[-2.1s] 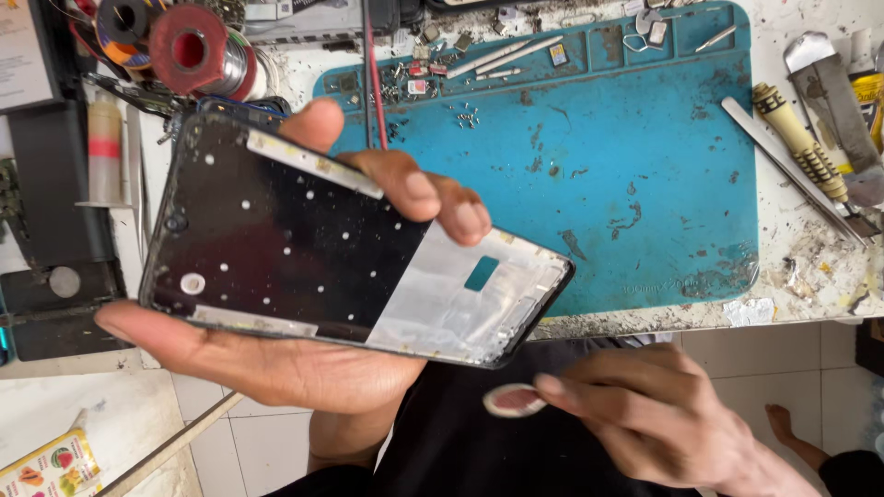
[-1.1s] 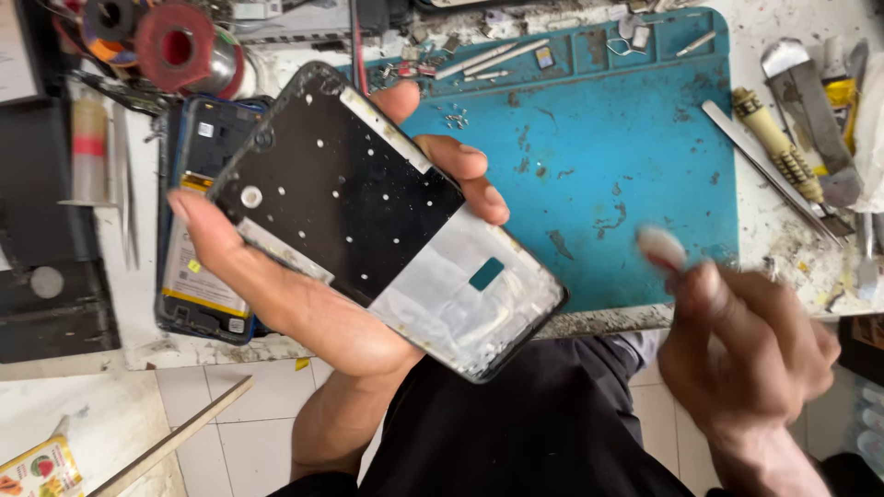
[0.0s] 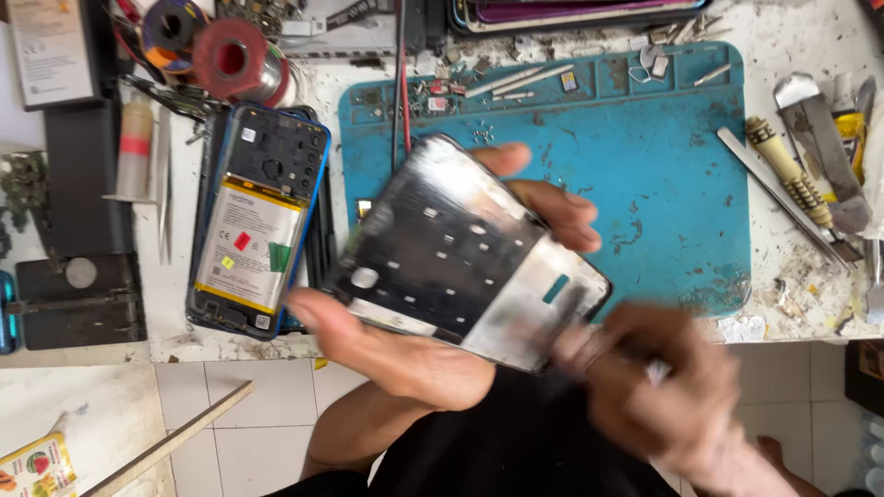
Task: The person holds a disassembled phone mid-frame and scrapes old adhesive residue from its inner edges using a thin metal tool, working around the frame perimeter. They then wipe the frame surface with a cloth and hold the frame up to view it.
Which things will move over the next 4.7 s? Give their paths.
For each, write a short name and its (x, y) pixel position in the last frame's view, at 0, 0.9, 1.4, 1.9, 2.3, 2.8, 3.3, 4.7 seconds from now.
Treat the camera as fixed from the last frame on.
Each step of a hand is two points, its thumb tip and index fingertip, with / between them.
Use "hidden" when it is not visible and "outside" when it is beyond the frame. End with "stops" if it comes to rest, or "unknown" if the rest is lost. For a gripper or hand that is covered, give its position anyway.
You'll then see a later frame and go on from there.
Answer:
phone mid-frame: (463, 260) (507, 275) (528, 326) (535, 354) (533, 308) (534, 269) (555, 260) (474, 171)
white toothbrush: (642, 362) (616, 345) (760, 258) (729, 276) (766, 239) (728, 222) (756, 228) (685, 300)
left hand: (248, 293)/(503, 188) (370, 328)/(576, 218) (430, 250)/(591, 245) (454, 249)/(591, 260) (481, 174)/(596, 222) (503, 158)/(561, 141) (538, 178)/(545, 90) (328, 76)/outside
right hand: (596, 339)/(592, 339) (579, 308)/(569, 308) (720, 241)/(719, 231) (699, 267)/(695, 268) (719, 239)/(728, 239) (710, 226)/(707, 235) (706, 225)/(702, 217) (607, 291)/(628, 291)

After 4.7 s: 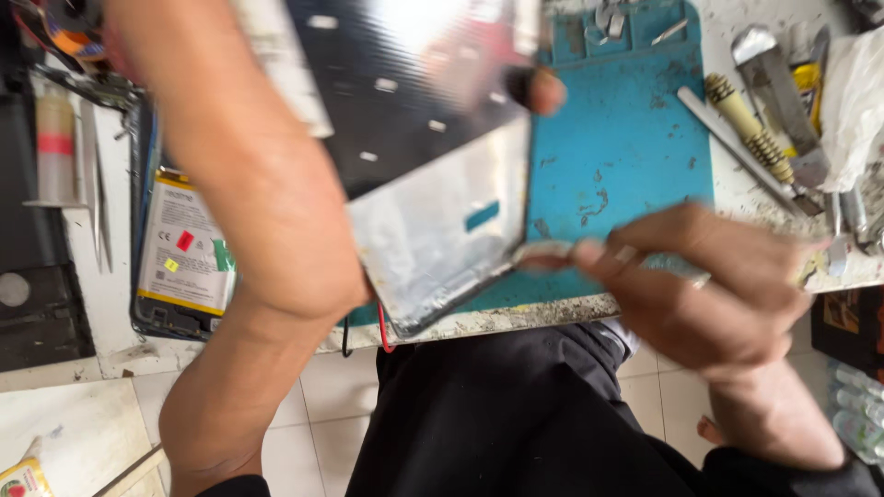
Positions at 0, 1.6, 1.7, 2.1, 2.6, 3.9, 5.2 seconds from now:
phone mid-frame: (421, 145) (525, 183) (529, 194) (538, 218) (535, 221) (540, 273) (525, 256)
white toothbrush: (649, 265) (751, 111) (805, 86) (705, 201) outside (848, 186) (732, 252)
left hand: (238, 43)/outside (447, 93)/outside (461, 79)/(504, 0) (485, 41)/(640, 94) (501, 24)/(646, 116) (552, 100)/(644, 207) (534, 73)/(637, 179)
right hand: (573, 262)/(593, 260) (681, 106)/(698, 103) (685, 100)/(709, 99) (657, 181)/(683, 161) (739, 103)/(762, 101) (722, 175)/(791, 165) (673, 224)/(708, 228)

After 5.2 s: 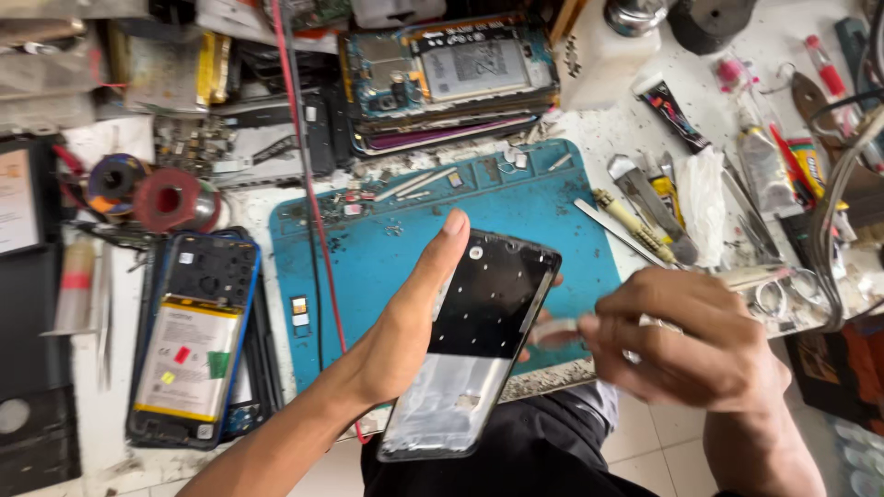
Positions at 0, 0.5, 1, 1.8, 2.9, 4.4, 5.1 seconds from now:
phone mid-frame: (470, 348) (418, 288) (308, 254) (481, 345) (465, 299) (412, 263) (318, 298)
white toothbrush: (635, 329) (578, 349) (518, 356) (689, 275) (639, 230) (597, 356) (615, 398)
left hand: (454, 214)/(553, 277) (285, 166)/(458, 180) (57, 317)/(249, 163) (310, 258)/(544, 294) (402, 242)/(504, 259) (238, 217)/(462, 184) outside/(226, 298)
right hand: (591, 309)/(611, 311) (527, 356)/(546, 356) (487, 373)/(499, 356) (607, 279)/(603, 241) (588, 234)/(594, 233) (533, 357)/(548, 349) (593, 383)/(603, 387)

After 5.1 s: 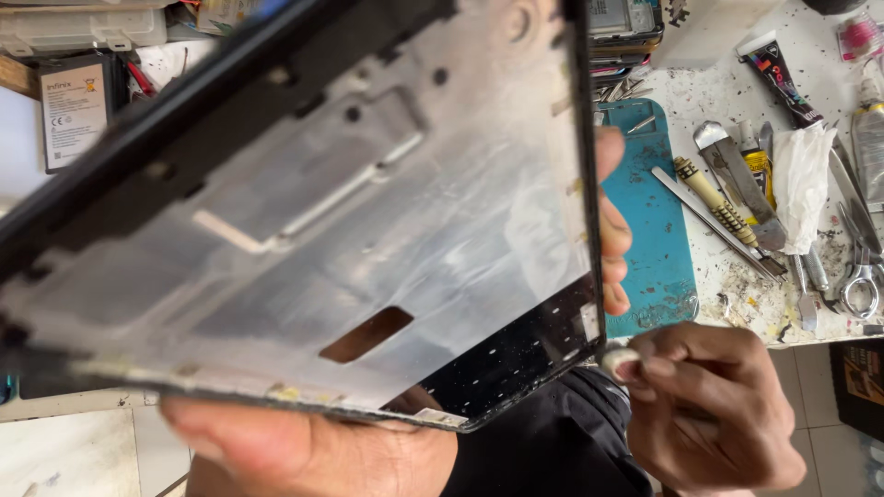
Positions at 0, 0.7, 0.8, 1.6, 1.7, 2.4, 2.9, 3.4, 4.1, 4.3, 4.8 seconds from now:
phone mid-frame: (387, 235) (379, 227) (381, 217) (377, 223) (375, 221) (381, 218) (379, 219) (384, 220) (428, 213) (435, 215) (444, 213)
white toothbrush: (670, 380) (681, 347) (623, 395) (628, 391) (615, 384) (619, 379) (609, 396) (624, 385) (673, 361) (701, 348) (644, 364)
left hand: (233, 406)/(292, 227) (147, 275)/(459, 136) (178, 270)/(454, 147) (174, 268)/(438, 147) (178, 270)/(439, 151) (190, 276)/(438, 141) (177, 279)/(430, 137) (193, 281)/(436, 143) (251, 221)/(485, 149) (264, 243)/(487, 151) (281, 259)/(500, 157)
right hand: (646, 363)/(660, 367) (597, 369)/(633, 378) (566, 391)/(596, 386) (589, 388)/(630, 379) (576, 386)/(610, 384) (575, 370)/(598, 373) (562, 408)/(599, 409) (579, 360)/(618, 376) (585, 345)/(615, 339) (624, 321)/(657, 325) (570, 428)/(583, 390)

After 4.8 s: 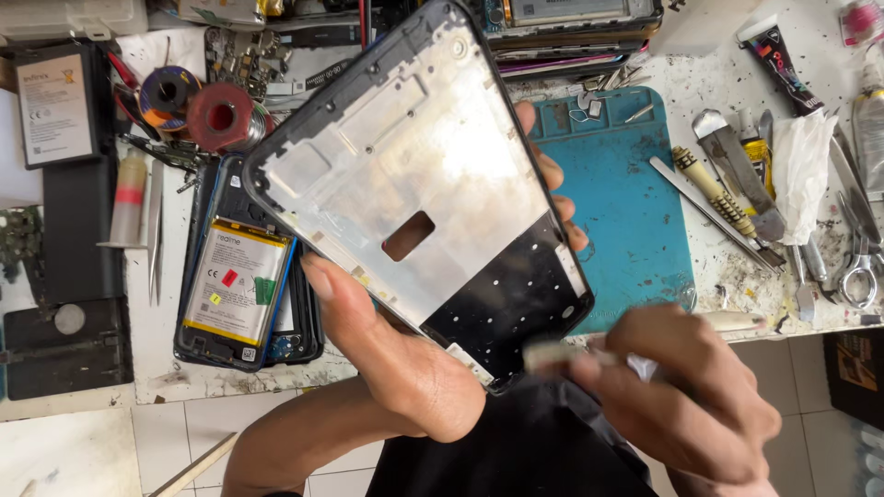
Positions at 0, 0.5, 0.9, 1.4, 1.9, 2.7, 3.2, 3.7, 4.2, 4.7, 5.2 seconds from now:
phone mid-frame: (435, 207) (501, 234) (547, 284) (558, 315) (509, 299) (432, 286) (311, 246) (347, 295) (293, 306) (289, 304) (283, 303)
white toothbrush: (642, 359) (683, 319) (750, 265) (736, 245) (721, 173) (744, 181) (724, 229) stops
wooden-handled paintbrush: hidden hidden hidden hidden hidden hidden outside outside (838, 280) (756, 326) (780, 230)
left hand: (263, 257)/(494, 148) (402, 192)/(562, 172) (487, 215)/(590, 229) (527, 260)/(577, 273) (426, 252)/(562, 257) (354, 220)/(483, 227) (325, 222)/(371, 228) (261, 259)/(387, 233) (184, 292)/(330, 238) (206, 282)/(324, 237) (188, 285)/(265, 232)
right hand: (566, 423)/(580, 385) (615, 323)/(631, 319) (613, 254)/(647, 255) (712, 245)/(707, 235) (717, 186)/(686, 170) (652, 185)/(640, 158) outside unknown

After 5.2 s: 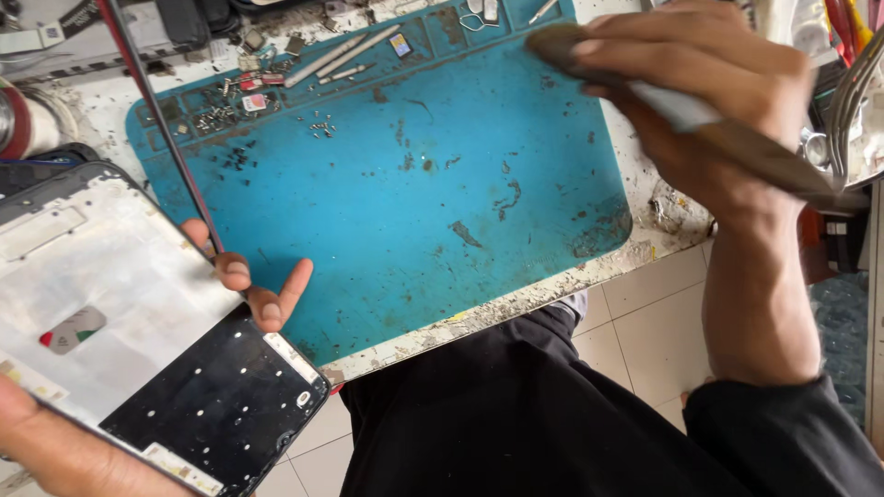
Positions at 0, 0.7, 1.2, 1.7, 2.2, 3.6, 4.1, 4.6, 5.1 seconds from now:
phone mid-frame: (138, 338) (121, 303) (119, 291) (113, 273) (127, 261) (140, 271) (132, 270) (243, 233) (223, 224)
wooden-handled paintbrush: (698, 121) (652, 156) (612, 169) (570, 285) (504, 437) (518, 369) (426, 312) (560, 143) (562, 118)
left hand: outside/(84, 249) outside/(175, 186) outside/(213, 158) outside/(164, 100) outside/(171, 96) outside/(186, 114) outside/(165, 131) (78, 101)/(278, 81) (76, 89)/(255, 87)
right hand: (622, 104)/(619, 78) (572, 164)/(565, 142) (551, 173)/(550, 154) (524, 238)/(496, 232) (481, 369)/(445, 379) (443, 324)/(395, 323) (372, 316)/(333, 305) (491, 188)/(504, 160) (483, 142)/(504, 117)

